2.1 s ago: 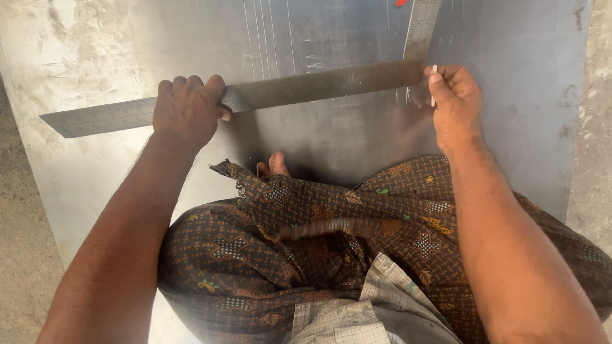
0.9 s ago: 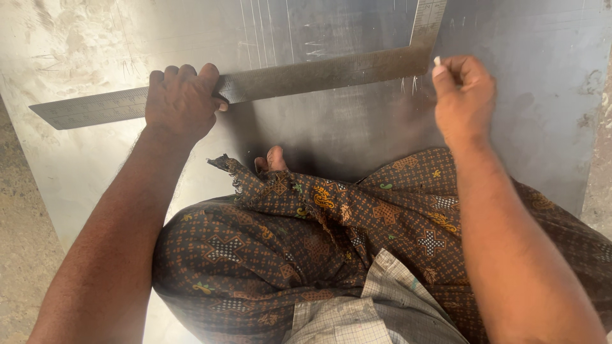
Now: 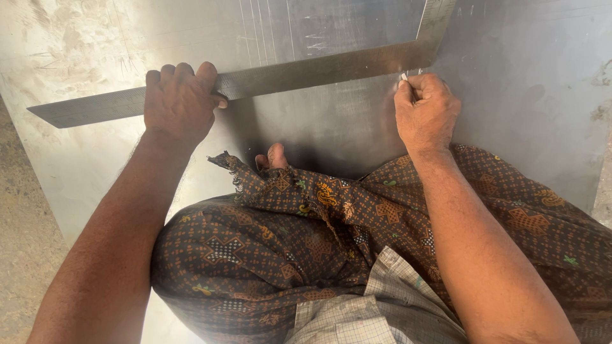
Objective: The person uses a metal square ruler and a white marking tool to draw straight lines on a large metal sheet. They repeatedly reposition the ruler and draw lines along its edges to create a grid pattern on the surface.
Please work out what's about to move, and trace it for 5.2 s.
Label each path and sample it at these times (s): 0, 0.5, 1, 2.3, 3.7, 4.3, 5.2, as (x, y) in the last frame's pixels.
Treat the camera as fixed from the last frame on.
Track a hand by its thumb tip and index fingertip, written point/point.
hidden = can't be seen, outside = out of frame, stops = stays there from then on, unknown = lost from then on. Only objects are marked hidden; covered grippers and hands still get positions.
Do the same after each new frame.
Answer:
L-shaped metal square ruler: (295, 75) (294, 76) (295, 77) (290, 77) (288, 81) (272, 82) (239, 85)
white chalk marking stick: (404, 78) (404, 76) (399, 98) (392, 78) (390, 80) (432, 56) (422, 29)
left hand: (224, 102)/(202, 88) (225, 102)/(203, 90) (225, 104)/(203, 89) (224, 103)/(202, 86) (226, 107)/(205, 90) (210, 106)/(186, 84) (189, 115)/(172, 87)
right hand: (404, 84)/(407, 88) (403, 81)/(406, 86) (406, 102)/(405, 101) (395, 85)/(394, 88) (396, 80)/(396, 88) (425, 45)/(425, 44) (421, 38)/(421, 36)

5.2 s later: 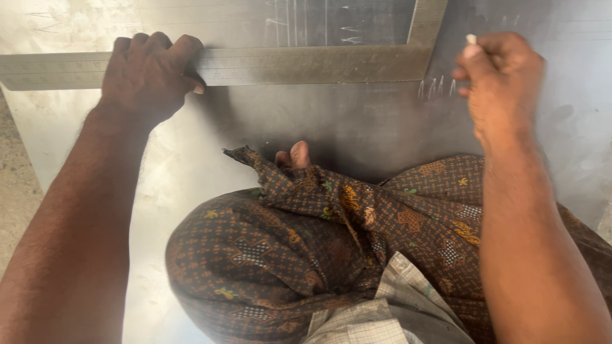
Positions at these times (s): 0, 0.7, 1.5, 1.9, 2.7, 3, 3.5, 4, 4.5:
L-shaped metal square ruler: (263, 66) (284, 70) (272, 59) (273, 59) (272, 62) (276, 60) (272, 59) (274, 60) (290, 59)
white chalk marking stick: (471, 41) (341, 122) (285, 82) (284, 81) (287, 84) (287, 84) (280, 85) (316, 70) (304, 94)
left hand: (204, 89)/(189, 54) (228, 88)/(212, 60) (220, 59)/(222, 47) (222, 58)/(223, 45) (224, 60)/(225, 45) (226, 58)/(226, 43) (221, 58)/(220, 42) (219, 60)/(222, 47) (230, 66)/(224, 48)
right hand: (468, 50)/(468, 48) (343, 130)/(344, 121) (291, 89)/(290, 86) (288, 90)/(288, 84) (294, 90)/(294, 85) (294, 92)/(292, 89) (286, 93)/(287, 85) (318, 75)/(320, 71) (308, 100)/(308, 96)

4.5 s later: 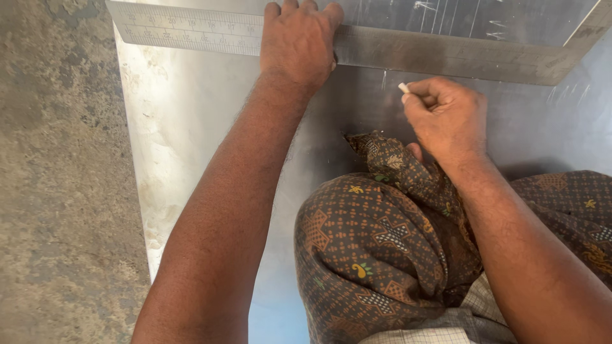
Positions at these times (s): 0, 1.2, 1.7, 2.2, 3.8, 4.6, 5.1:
L-shaped metal square ruler: (390, 50) (395, 56) (385, 48) hidden (358, 58) (512, 53) outside
white chalk marking stick: (404, 89) (368, 77) (364, 72) (366, 71) hidden hidden hidden
left hand: (323, 47)/(323, 27) (323, 61)/(318, 34) (318, 53)/(315, 32) unknown
right hand: (408, 96)/(407, 92) (372, 82)/(371, 81) (367, 79)/(366, 78) (373, 77)/(371, 74) unknown

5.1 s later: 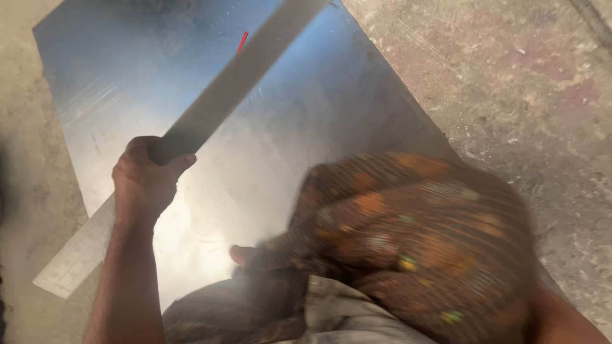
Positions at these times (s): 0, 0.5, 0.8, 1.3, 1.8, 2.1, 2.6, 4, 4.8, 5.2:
L-shaped metal square ruler: (220, 97) (262, 127) (264, 148) (280, 148) (279, 151) (279, 151) (279, 146) (300, 107) (298, 95) (298, 93)
white chalk marking stick: hidden (525, 151) (459, 94) (410, 103) (397, 101) (395, 104) (387, 102) (382, 101) (385, 99) (387, 94)
left hand: (193, 155)/(165, 147) (233, 167)/(214, 155) (237, 177)/(218, 166) (244, 189)/(224, 170) (244, 190)/(225, 173) (243, 189)/(223, 173) (241, 184)/(219, 173) (251, 147)/(232, 135) (250, 139)/(247, 98) (251, 137)/(247, 96)
right hand: (447, 191)/(451, 179) (522, 161)/(524, 161) (464, 100)/(466, 94) (416, 104)/(413, 101) (401, 103)/(399, 99) (400, 105)/(399, 101) (394, 104)/(393, 99) (386, 105)/(385, 100) (388, 105)/(386, 96) (389, 102)/(388, 89)

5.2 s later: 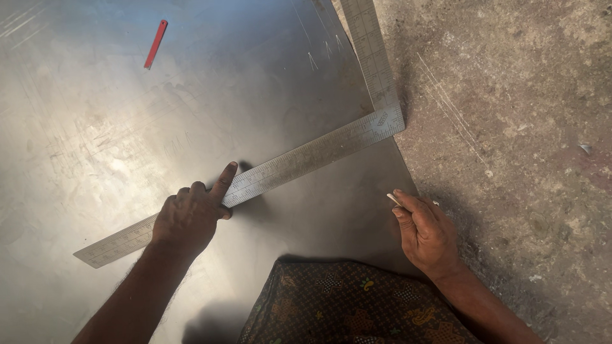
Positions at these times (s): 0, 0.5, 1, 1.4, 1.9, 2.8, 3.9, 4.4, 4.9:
white chalk marking stick: (394, 199) (393, 199) (399, 198) (413, 175) (390, 145) (386, 140) (375, 136) (377, 140) (352, 174)
right hand: (395, 210)/(396, 194) (396, 208)/(397, 196) (401, 205)/(400, 193) (418, 181)/(419, 172) (394, 155)/(396, 144) (393, 152)/(396, 150) (382, 144)/(381, 134) (380, 150)/(381, 141) (310, 248)/(308, 235)

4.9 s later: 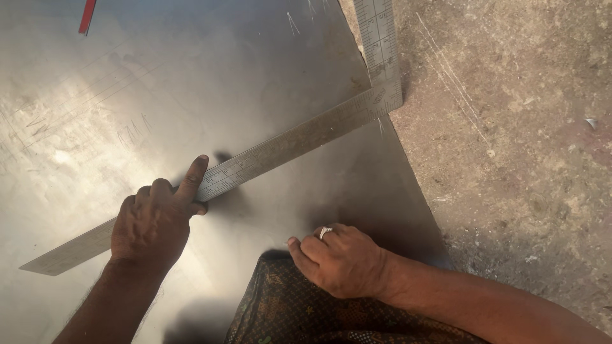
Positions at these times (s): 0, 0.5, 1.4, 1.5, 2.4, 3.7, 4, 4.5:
white chalk marking stick: (337, 168) (312, 205) (355, 148) (367, 135) (366, 122) (396, 92) (406, 83) (400, 87)
left hand: (205, 210)/(204, 161) (203, 214)/(201, 165) (200, 212)/(199, 165) (202, 213)/(200, 166) (207, 210)/(203, 164) (208, 213)/(204, 165) (210, 210)/(198, 164) (210, 210)/(193, 167)
right hand: (297, 250)/(294, 236) (318, 217)/(319, 203) (357, 162)/(359, 152) (366, 149)/(369, 139) (368, 131)/(371, 128) (406, 103)/(403, 96) (410, 90)/(408, 88) (404, 89)/(405, 90)

